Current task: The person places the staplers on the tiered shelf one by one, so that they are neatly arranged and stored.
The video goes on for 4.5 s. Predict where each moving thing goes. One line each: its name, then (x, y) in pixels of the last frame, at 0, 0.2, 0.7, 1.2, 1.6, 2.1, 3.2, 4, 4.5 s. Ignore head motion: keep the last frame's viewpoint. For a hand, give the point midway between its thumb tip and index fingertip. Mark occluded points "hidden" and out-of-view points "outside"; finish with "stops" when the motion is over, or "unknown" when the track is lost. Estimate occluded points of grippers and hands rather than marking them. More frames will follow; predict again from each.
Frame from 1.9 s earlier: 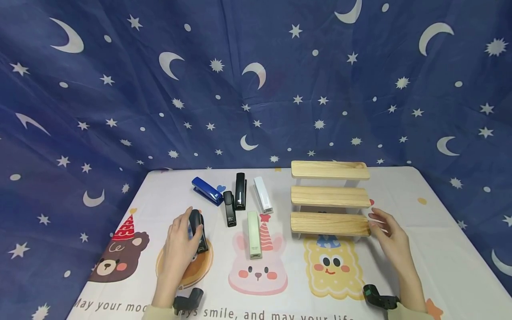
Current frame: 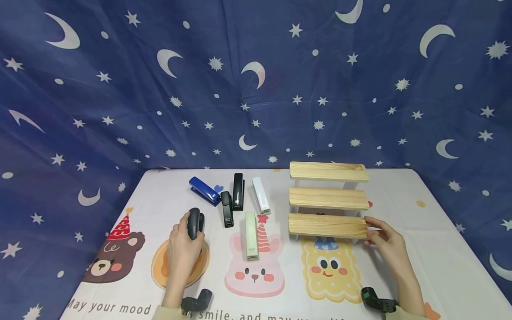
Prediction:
large rounded black stapler: (195, 224) (197, 221) (208, 208) (228, 191) (247, 181) (275, 169) (341, 159) (360, 162) (363, 165)
left hand: (193, 222) (194, 220) (204, 208) (225, 191) (244, 180) (274, 167) (340, 156) (361, 158) (364, 162)

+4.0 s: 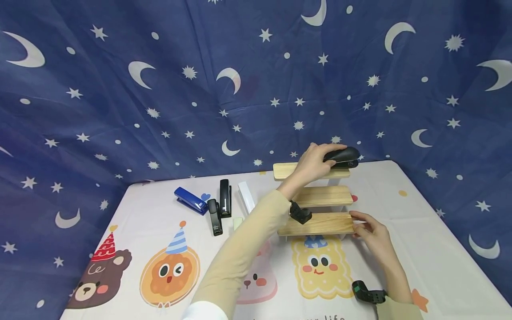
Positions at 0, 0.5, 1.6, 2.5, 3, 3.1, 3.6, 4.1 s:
left hand: (340, 154) (343, 158) (326, 151) (268, 156) (230, 166) (220, 171) (192, 186) (182, 191)

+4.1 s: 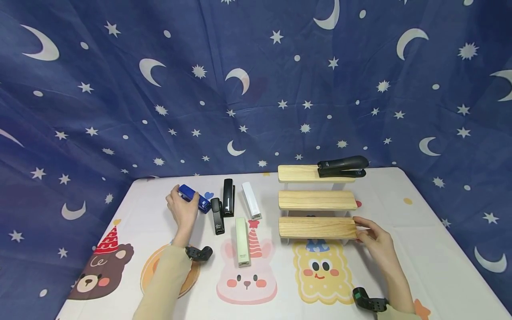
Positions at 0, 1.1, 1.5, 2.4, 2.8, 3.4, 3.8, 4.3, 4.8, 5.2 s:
blue stapler: (194, 198) (192, 198) (191, 197) (187, 188) (197, 177) (220, 168) (237, 164) (259, 159) (281, 161) (292, 163)
left hand: (186, 189) (189, 194) (186, 196) (181, 187) (193, 176) (217, 166) (234, 161) (257, 156) (278, 158) (290, 160)

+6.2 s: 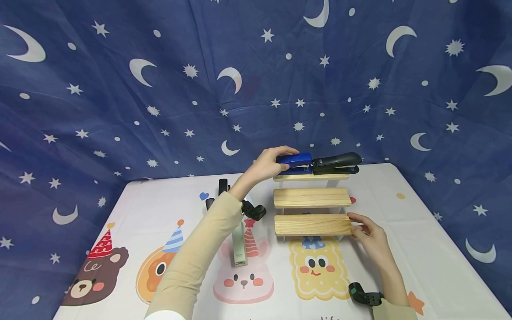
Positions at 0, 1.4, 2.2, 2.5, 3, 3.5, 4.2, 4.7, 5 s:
pale green stapler: (238, 243) (238, 243) (238, 243) (238, 243) (238, 243) (237, 237) (236, 234) (236, 232) (238, 229)
left hand: (293, 159) (268, 152) (240, 187) (235, 202) (236, 221) (240, 231) (239, 229) stops

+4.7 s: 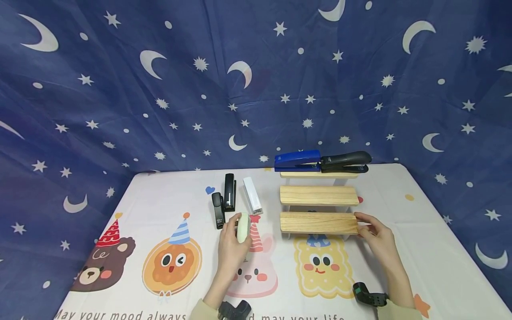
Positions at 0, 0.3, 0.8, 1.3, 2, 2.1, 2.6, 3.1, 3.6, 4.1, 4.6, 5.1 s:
pale green stapler: (243, 228) (245, 226) (251, 218) (264, 207) (300, 191) (306, 190) (331, 187) (342, 184) (349, 185) (350, 186) stops
left hand: (244, 225) (245, 223) (251, 216) (264, 206) (299, 191) (305, 190) (330, 188) (339, 184) (346, 183) (348, 184) stops

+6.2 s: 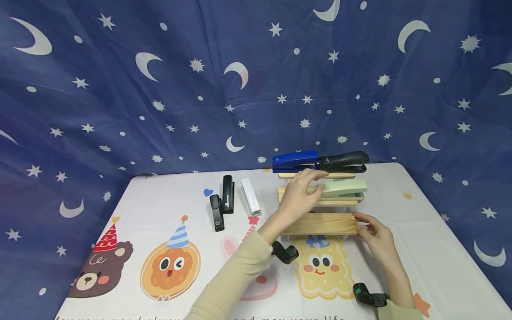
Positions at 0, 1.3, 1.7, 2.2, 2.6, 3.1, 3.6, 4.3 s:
left hand: (324, 180) (231, 192) (216, 200) (211, 204) (214, 206) (215, 209) (212, 211) (209, 204)

